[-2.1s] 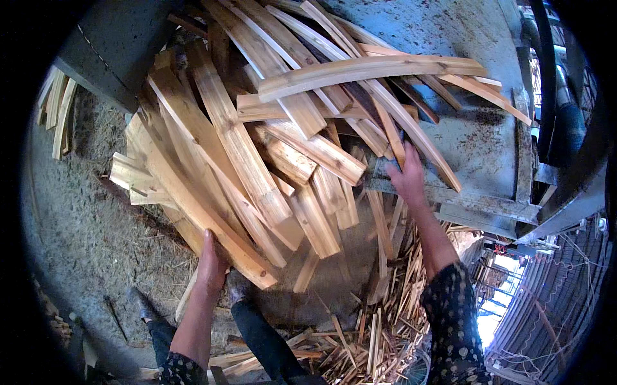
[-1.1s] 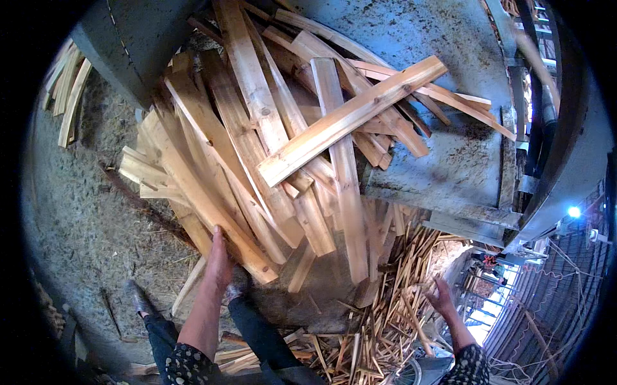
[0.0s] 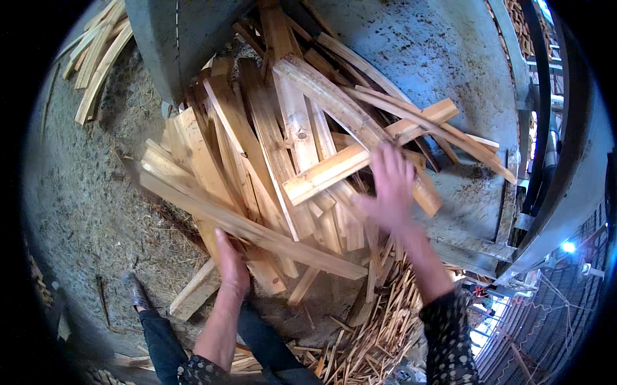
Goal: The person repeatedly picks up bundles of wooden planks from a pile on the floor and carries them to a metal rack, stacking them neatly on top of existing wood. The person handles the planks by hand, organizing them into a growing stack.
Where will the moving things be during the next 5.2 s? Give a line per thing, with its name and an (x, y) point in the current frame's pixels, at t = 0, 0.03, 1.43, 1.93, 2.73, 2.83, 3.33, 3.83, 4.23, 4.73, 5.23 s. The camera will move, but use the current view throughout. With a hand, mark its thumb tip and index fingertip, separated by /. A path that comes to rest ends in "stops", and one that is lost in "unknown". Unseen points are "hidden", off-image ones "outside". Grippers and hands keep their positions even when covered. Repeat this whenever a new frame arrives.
bundle of wooden planks: (222, 202) (228, 200) (236, 207) (233, 201) (219, 206) (218, 205) (226, 202) (227, 213) (238, 219) (234, 218) (228, 220)
speckled wooden plank: (357, 123) (362, 124) (234, 199) (236, 198) (217, 205) (218, 206) (223, 203) hidden hidden hidden hidden
wide knotted plank: (292, 101) (292, 101) (292, 101) (316, 96) (283, 196) (283, 196) hidden hidden hidden hidden hidden
pale wooden plank: hidden hidden hidden hidden (344, 142) (355, 143) (279, 196) (235, 208) hidden hidden hidden
left hand: (223, 227)/(234, 221) (228, 226)/(235, 222) (256, 225)/(221, 216) (262, 227)/(221, 215) (236, 229)/(235, 222) (237, 229)/(237, 222) (228, 226)/(239, 221) (216, 231)/(234, 227) (204, 242)/(223, 237) (204, 238)/(224, 231) (207, 237)/(228, 235)
right hand: (358, 208)/(371, 168) (371, 183)/(387, 135) (428, 314)/(437, 299) (304, 129)/(338, 96) (331, 155)/(340, 126) (338, 154)/(340, 122) (250, 156)/(271, 132) (277, 187)/(295, 170) (287, 189)/(289, 182) (308, 185)/(305, 173) (359, 172)/(360, 161)

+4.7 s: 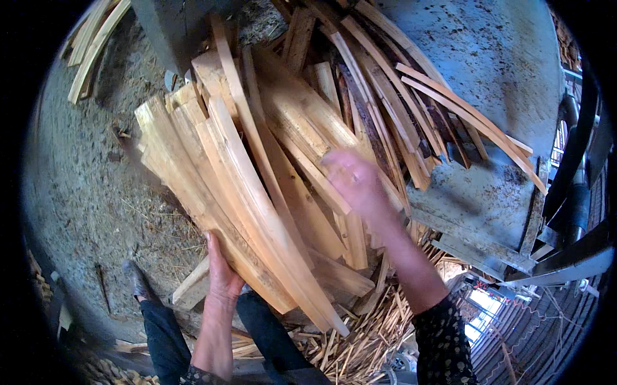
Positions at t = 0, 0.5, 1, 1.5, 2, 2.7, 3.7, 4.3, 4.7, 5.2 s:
bundle of wooden planks: (241, 207) (233, 209) (235, 206) (249, 202) (239, 194) (231, 226) (211, 357) (174, 314) (163, 313) (69, 271)
broad wooden plank: hidden (378, 115) (269, 139) (285, 184) (240, 160) hidden hidden hidden hidden hidden
left hand: (206, 231)/(229, 222) (210, 231)/(233, 225) (213, 229)/(236, 221) (204, 234)/(223, 226) (188, 243)/(204, 229) (228, 297)/(228, 278) outside (174, 326)/(185, 316) (182, 331)/(183, 322) (118, 365)/(116, 334)
right hand: (331, 173)/(327, 158) (392, 163)/(391, 149) (319, 148)/(335, 129) (318, 143)/(334, 137) (275, 171)/(309, 146) (300, 251)/(298, 238) (265, 362)/(276, 350) (204, 311)/(223, 294) (186, 323)/(201, 294) (152, 381)/(161, 326)

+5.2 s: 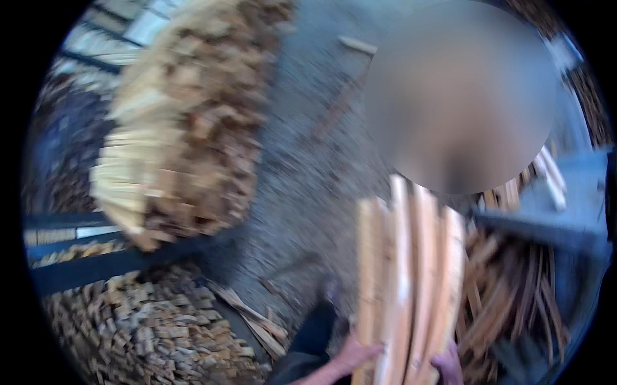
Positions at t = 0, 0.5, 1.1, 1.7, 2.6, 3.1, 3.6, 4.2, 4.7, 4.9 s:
bundle of wooden planks: (407, 284) (200, 51) (111, 69) (124, 88) (126, 103) (141, 83) hidden hidden hidden hidden
left hand: (382, 347)/(373, 328) (167, 306)/(188, 204) (104, 123)/(90, 136) (124, 124)/(115, 123) (137, 121)/(122, 119) (132, 122)/(123, 117) (382, 318)/(385, 301) (390, 336)/(390, 327) (446, 327)/(441, 322) (454, 325)/(448, 320)
right hand: (432, 355)/(437, 334) outside/(381, 126) (114, 115)/(109, 101) (218, 10)/(220, 15) (241, 144)/(245, 150) (400, 325)/(397, 323) (417, 359)/(415, 353) (443, 367)/(446, 363) (493, 322)/(502, 317) (485, 333)/(485, 333)

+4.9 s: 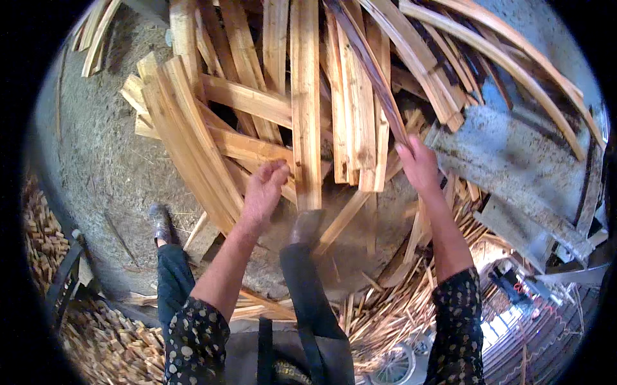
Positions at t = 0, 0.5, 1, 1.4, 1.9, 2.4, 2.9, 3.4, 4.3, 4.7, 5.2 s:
bundle of wooden planks: (318, 106) (319, 109) (326, 112) (326, 107) (325, 106) (333, 113) (344, 110) (242, 194) (205, 149) (180, 159) (200, 150)
thin wooden strip: hidden hidden (358, 176) (357, 176) (363, 202) (374, 321) hidden hidden hidden hidden hidden
wide pale slab: (185, 43) (185, 43) (185, 43) (185, 43) (185, 43) (185, 43) (185, 43) (185, 43) (185, 43) (185, 43) (193, 27)
left hand: (287, 169)/(285, 165) (307, 150)/(310, 152) (320, 158)/(319, 158) (315, 155)/(315, 157) (307, 154)/(310, 157) (321, 142)/(330, 149) (359, 156)/(343, 139) (304, 348)/(268, 310) (172, 178)/(187, 175) (181, 191)/(197, 184) (198, 177)/(216, 173)
right hand: (400, 148)/(404, 148) (389, 163)/(416, 138) (375, 181)/(382, 180) (363, 179)/(362, 183) (370, 221)/(371, 218) (429, 259)/(423, 256) (380, 147)/(389, 128) (304, 314)/(312, 274) (246, 121)/(264, 110) (231, 179)/(246, 153) (194, 53)/(208, 51)

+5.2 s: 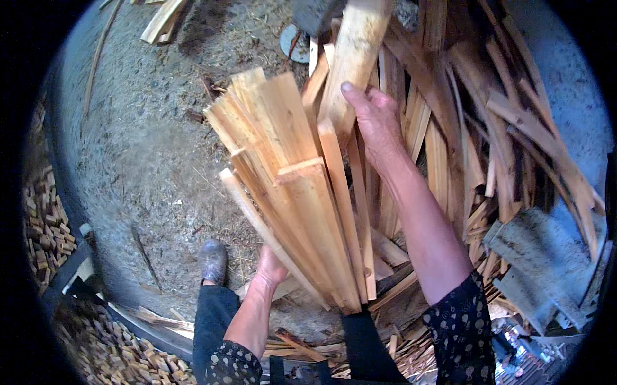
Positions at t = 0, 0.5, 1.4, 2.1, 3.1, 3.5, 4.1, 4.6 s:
bundle of wooden planks: (289, 202) (325, 216) (300, 221) hidden hidden hidden (289, 237) (295, 236)
wide pale slab: (355, 63) (513, 139) hidden hidden hidden hidden hidden hidden
narrow wooden slat: hidden hidden hidden (338, 253) (349, 249) (352, 247) (250, 254) (251, 247)

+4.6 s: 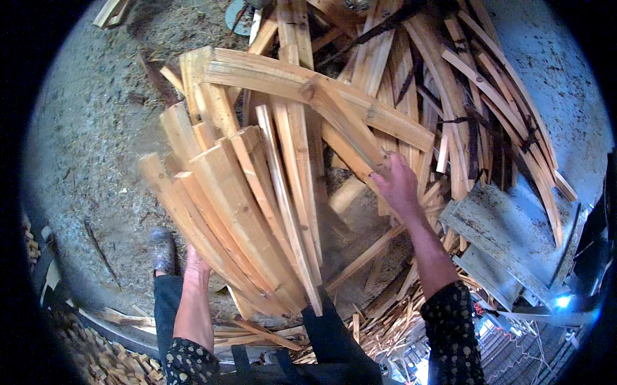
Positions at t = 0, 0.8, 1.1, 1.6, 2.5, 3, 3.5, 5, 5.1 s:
bundle of wooden planks: (241, 217) (234, 224) (222, 206) (216, 202) (231, 217) (219, 204) (211, 206) hidden hidden
narrow wooden slat: (198, 231) (197, 228) (186, 232) (175, 236) (180, 228) hidden hidden hidden hidden
pair of knotty planks: (342, 111) (269, 138) (275, 194) (221, 184) (258, 191) (243, 196) (224, 197) hidden hidden
left hand: (189, 223)/(209, 214) (193, 224)/(212, 218) (178, 220)/(195, 213) (164, 220)/(177, 213) (192, 221)/(209, 216) unknown
right hand: (379, 175)/(392, 152) (314, 194)/(323, 145) (276, 259)/(297, 234) (446, 282)/(456, 271) (319, 222)/(326, 196) (286, 238)/(292, 216) (263, 200)/(253, 199) unknown

